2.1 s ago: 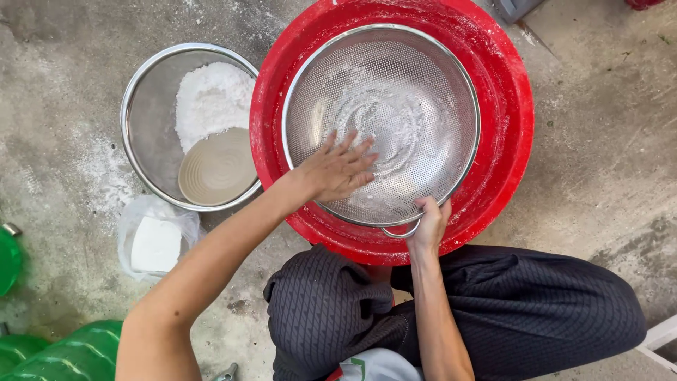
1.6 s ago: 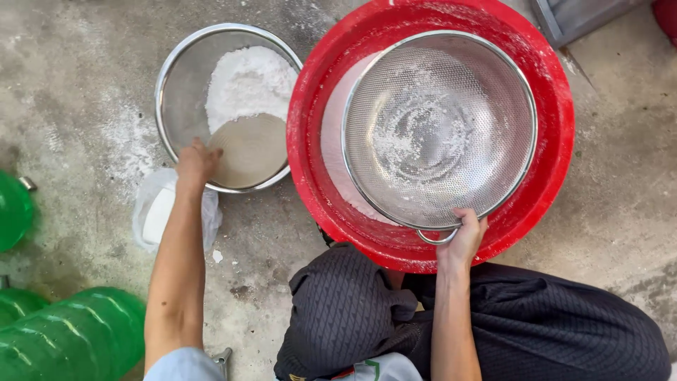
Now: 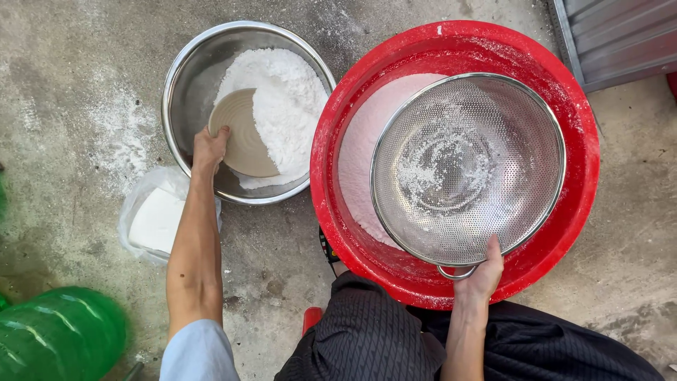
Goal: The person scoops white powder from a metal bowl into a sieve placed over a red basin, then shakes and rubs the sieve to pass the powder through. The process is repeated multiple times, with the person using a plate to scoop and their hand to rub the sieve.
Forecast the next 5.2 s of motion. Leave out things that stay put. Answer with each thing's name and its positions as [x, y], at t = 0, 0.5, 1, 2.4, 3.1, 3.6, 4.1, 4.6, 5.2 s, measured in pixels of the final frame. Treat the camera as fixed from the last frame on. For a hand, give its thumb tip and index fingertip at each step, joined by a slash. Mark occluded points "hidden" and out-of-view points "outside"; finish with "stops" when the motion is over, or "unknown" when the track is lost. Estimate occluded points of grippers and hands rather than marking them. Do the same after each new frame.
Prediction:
round metal sieve: [468, 169] [472, 169] [480, 171] [469, 150] [474, 159] [519, 165] [461, 173] [453, 164] [438, 173]
beige ridged plate: [250, 132] [258, 135] [249, 140] [432, 163] [655, 214] [257, 81] [271, 156] [291, 161] [291, 161]
left hand: [226, 125]/[223, 124] [236, 127]/[233, 128] [227, 134]/[227, 134] [392, 118]/[387, 112] [510, 184]/[558, 158] [206, 130]/[204, 112] [245, 143]/[215, 132] [350, 131]/[336, 97] [335, 113]/[340, 106]
right hand: [495, 238]/[487, 225] [502, 242]/[485, 224] [509, 243]/[492, 225] [469, 233]/[481, 212] [478, 245]/[490, 224] [492, 247]/[509, 230] [480, 252]/[497, 230] [477, 247]/[499, 225] [479, 248]/[497, 222]

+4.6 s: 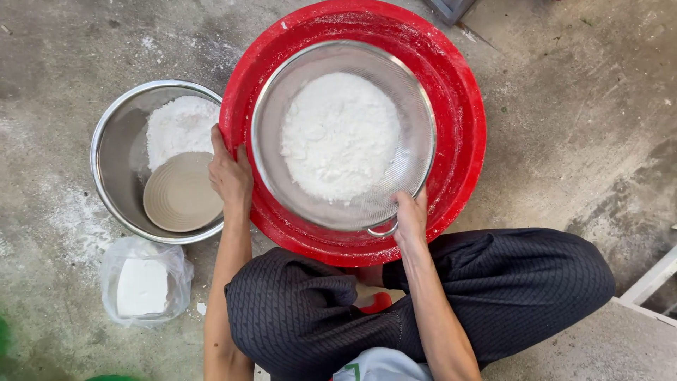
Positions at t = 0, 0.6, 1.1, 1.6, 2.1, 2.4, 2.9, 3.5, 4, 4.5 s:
round metal sieve: [344, 135] [333, 148] [355, 126] [361, 121] [320, 150] [344, 130] [351, 135] [345, 134] [338, 130] [377, 112]
left hand: [240, 146]/[212, 124] [219, 137]/[225, 130] [241, 146]/[215, 123] [239, 146]/[212, 124] [244, 142]/[212, 123] [278, 145]/[270, 139] [289, 180]/[270, 147] [281, 175]/[264, 146] [284, 184]/[260, 152] [246, 149]/[219, 120]
right hand: [396, 196]/[411, 170] [396, 196]/[405, 168] [396, 192]/[410, 170] [401, 190]/[416, 164] [385, 199]/[399, 167] [392, 193]/[415, 164] [407, 186]/[424, 151] [402, 188]/[422, 155] [402, 174]/[416, 136] [406, 185]/[427, 154]

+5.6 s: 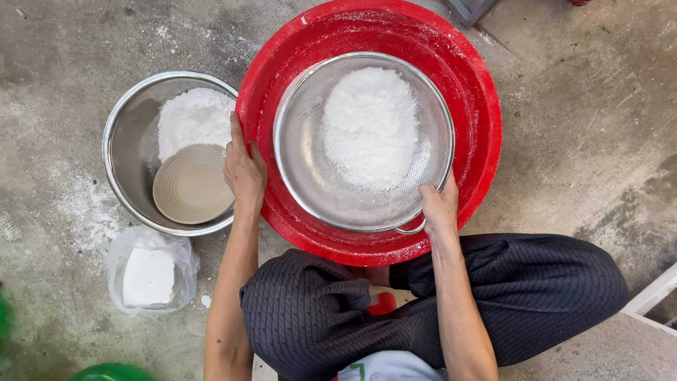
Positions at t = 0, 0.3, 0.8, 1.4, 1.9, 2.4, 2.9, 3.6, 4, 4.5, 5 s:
round metal sieve: [364, 142] [379, 133] [375, 126] [355, 154] [381, 121] [353, 150] [470, 76] [459, 83] [364, 132] [386, 121] [381, 125]
left hand: [252, 146]/[228, 114] [251, 146]/[228, 115] [255, 146]/[231, 115] [253, 146]/[230, 113] [252, 146]/[229, 114] [251, 146]/[228, 115] [331, 97]/[330, 84] [367, 131]/[360, 109] [350, 181]/[352, 156] [303, 114]/[309, 107] [273, 134]/[271, 133]
right hand: [422, 186]/[439, 155] [432, 182]/[450, 151] [419, 182]/[436, 152] [421, 185]/[430, 156] [420, 185]/[433, 157] [419, 189]/[433, 159] [490, 159]/[525, 135] [480, 161]/[521, 136] [432, 170]/[446, 137] [442, 175]/[459, 144] [431, 176]/[442, 147]

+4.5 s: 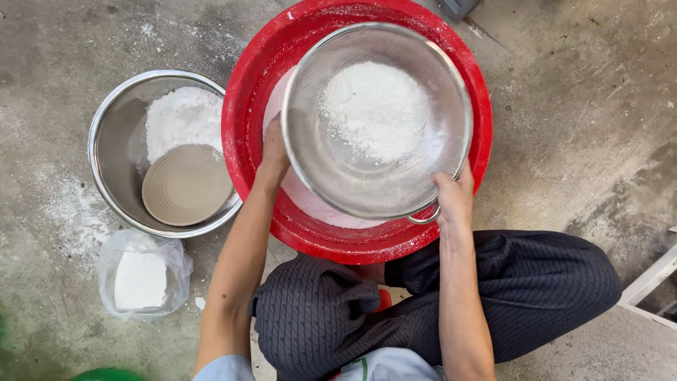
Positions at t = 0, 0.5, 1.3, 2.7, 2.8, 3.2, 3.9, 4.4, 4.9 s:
round metal sieve: [377, 121] [371, 125] [352, 137] [339, 144] [371, 115] [380, 109] [372, 119] [341, 134] [340, 138]
left hand: [292, 116]/[298, 108] [262, 137]/[260, 136] [264, 137]/[263, 137] [259, 142]/[261, 127] [261, 139]/[262, 141] [259, 136]/[261, 137] [260, 136]/[261, 139] [258, 135]/[258, 139] [256, 137]/[259, 125]
right hand: [435, 174]/[452, 142] [424, 176]/[434, 146] [417, 174]/[430, 142] [404, 180]/[412, 150] [413, 176]/[424, 148] [419, 177]/[435, 149] [416, 178]/[427, 150] [407, 181]/[420, 152] [406, 178]/[417, 148]

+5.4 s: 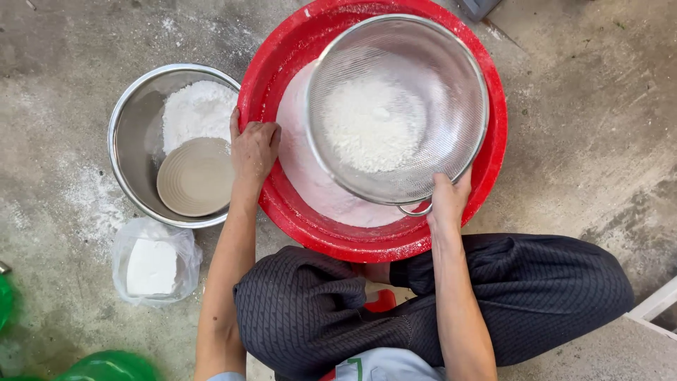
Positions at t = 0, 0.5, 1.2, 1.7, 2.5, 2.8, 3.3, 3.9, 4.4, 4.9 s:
round metal sieve: [397, 110] [357, 135] [370, 118] [425, 98] [431, 100] [422, 103] [409, 116] [396, 115] [361, 124] [344, 139]
left hand: [274, 127]/[276, 132] [321, 121]/[319, 104] [358, 129]/[360, 121] [278, 126]/[274, 120] [275, 147]/[273, 150] [273, 149]/[271, 155] [268, 151]/[263, 158] [274, 150]/[270, 156] [225, 116]/[243, 117] [331, 108]/[331, 104]
right hand: [433, 173]/[450, 146] [418, 179]/[428, 150] [422, 174]/[437, 145] [451, 176]/[482, 149] [443, 180]/[470, 153] [444, 177]/[471, 147] [440, 181]/[463, 152] [433, 180]/[447, 156] [415, 184]/[425, 159] [407, 186]/[414, 164]

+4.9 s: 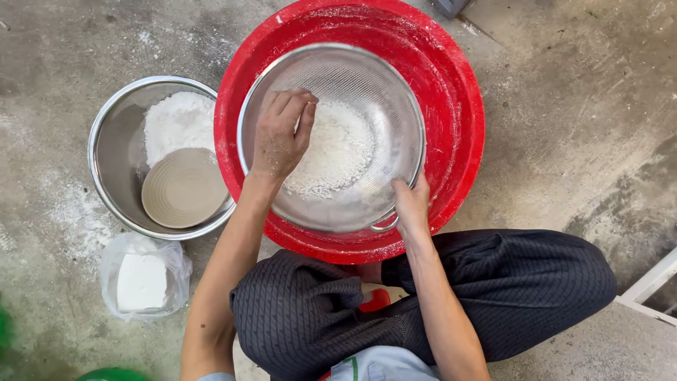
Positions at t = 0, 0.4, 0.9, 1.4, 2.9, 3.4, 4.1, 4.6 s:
round metal sieve: [331, 138] [334, 132] [344, 112] [335, 122] [330, 134] [340, 134] [345, 130] [348, 129]
left hand: [312, 105]/[312, 101] [270, 101]/[250, 71] [260, 127]/[255, 99] [364, 103]/[344, 65] [354, 113]/[368, 84] [394, 141]/[381, 107] [376, 163]/[376, 123] [378, 117]/[378, 85]
right hand: [395, 180]/[400, 158] [389, 184]/[392, 163] [401, 169]/[392, 159] [388, 184]/[378, 167] [386, 193]/[383, 173] [390, 195]/[387, 178] [401, 182]/[392, 166] [398, 192]/[394, 173]

